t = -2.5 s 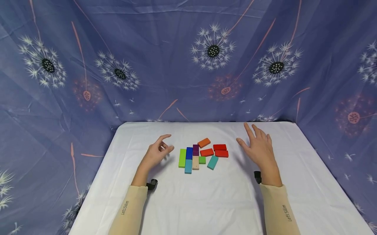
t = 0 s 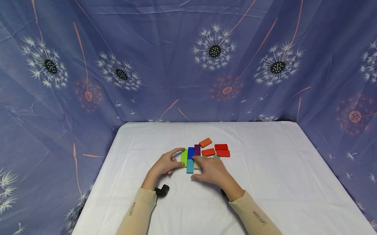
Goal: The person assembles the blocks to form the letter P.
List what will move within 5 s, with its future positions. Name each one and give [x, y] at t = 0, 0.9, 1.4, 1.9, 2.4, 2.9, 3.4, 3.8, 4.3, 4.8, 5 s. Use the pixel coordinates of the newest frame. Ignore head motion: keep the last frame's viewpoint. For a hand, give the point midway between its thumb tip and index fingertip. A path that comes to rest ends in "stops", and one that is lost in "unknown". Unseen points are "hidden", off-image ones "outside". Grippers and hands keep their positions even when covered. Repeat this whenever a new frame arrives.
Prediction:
light blue block: [190, 166] [190, 166] [191, 167] [191, 168] [191, 169] [190, 173] [186, 178] stops
right hand: [192, 169] [192, 169] [193, 170] [193, 171] [193, 171] [193, 176] [188, 180] [187, 180] [186, 179] [187, 178] [191, 173]

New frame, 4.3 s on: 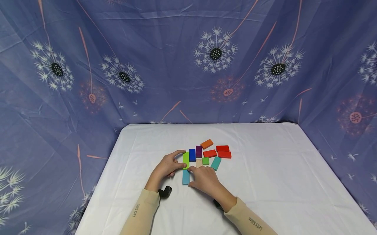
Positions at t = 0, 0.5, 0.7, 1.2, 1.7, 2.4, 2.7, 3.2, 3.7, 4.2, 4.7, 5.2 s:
natural wood block: [199, 163] [199, 163] [199, 163] [199, 163] [199, 166] [200, 166] [197, 178] [190, 194] [189, 192] [187, 192] stops
right hand: [188, 180] [189, 179] [193, 174] [201, 168] [201, 169] [201, 170] [198, 179] [192, 197] [190, 197] [189, 196] stops

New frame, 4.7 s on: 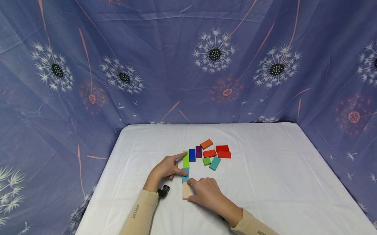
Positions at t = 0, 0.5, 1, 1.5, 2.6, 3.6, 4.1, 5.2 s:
dark blue block: [192, 155] [192, 155] [192, 155] [192, 155] [192, 155] [192, 145] [188, 144] [186, 145]
right hand: [188, 195] [188, 194] [190, 180] [196, 157] [194, 157] [194, 147] [190, 144] [188, 146]

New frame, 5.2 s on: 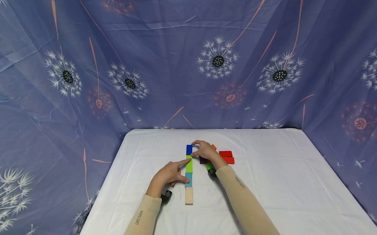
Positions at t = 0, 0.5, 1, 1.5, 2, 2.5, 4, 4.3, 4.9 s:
purple block: [203, 160] [203, 160] [202, 158] [202, 157] [201, 148] [196, 141] [190, 139] stops
right hand: [191, 151] [197, 152] [203, 158] [203, 158] [201, 149] [196, 142] [190, 140] [190, 140] [193, 137]

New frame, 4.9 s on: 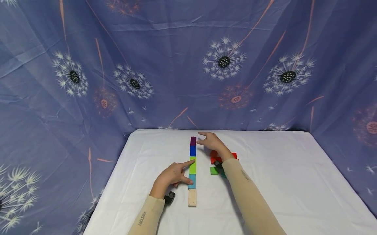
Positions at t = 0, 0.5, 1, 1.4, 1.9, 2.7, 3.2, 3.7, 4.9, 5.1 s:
orange block: [214, 153] [214, 153] [214, 153] [214, 153] [213, 152] [210, 146] [206, 138] [204, 138] [202, 140] [202, 140]
right hand: [197, 138] [211, 138] [218, 146] [218, 149] [218, 152] [216, 146] [212, 140] [210, 139] [207, 142] [207, 142]

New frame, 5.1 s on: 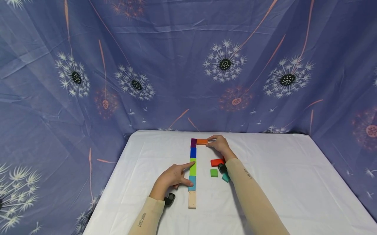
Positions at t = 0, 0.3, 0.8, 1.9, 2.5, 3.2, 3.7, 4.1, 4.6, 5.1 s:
red block: [229, 158] [229, 158] [229, 158] [229, 158] [229, 158] [230, 158] [229, 158] [230, 157] [229, 155] [226, 146]
right hand: [208, 143] [207, 143] [210, 138] [236, 152] [237, 159] [238, 160] [237, 161] [238, 159] [236, 156] [232, 147]

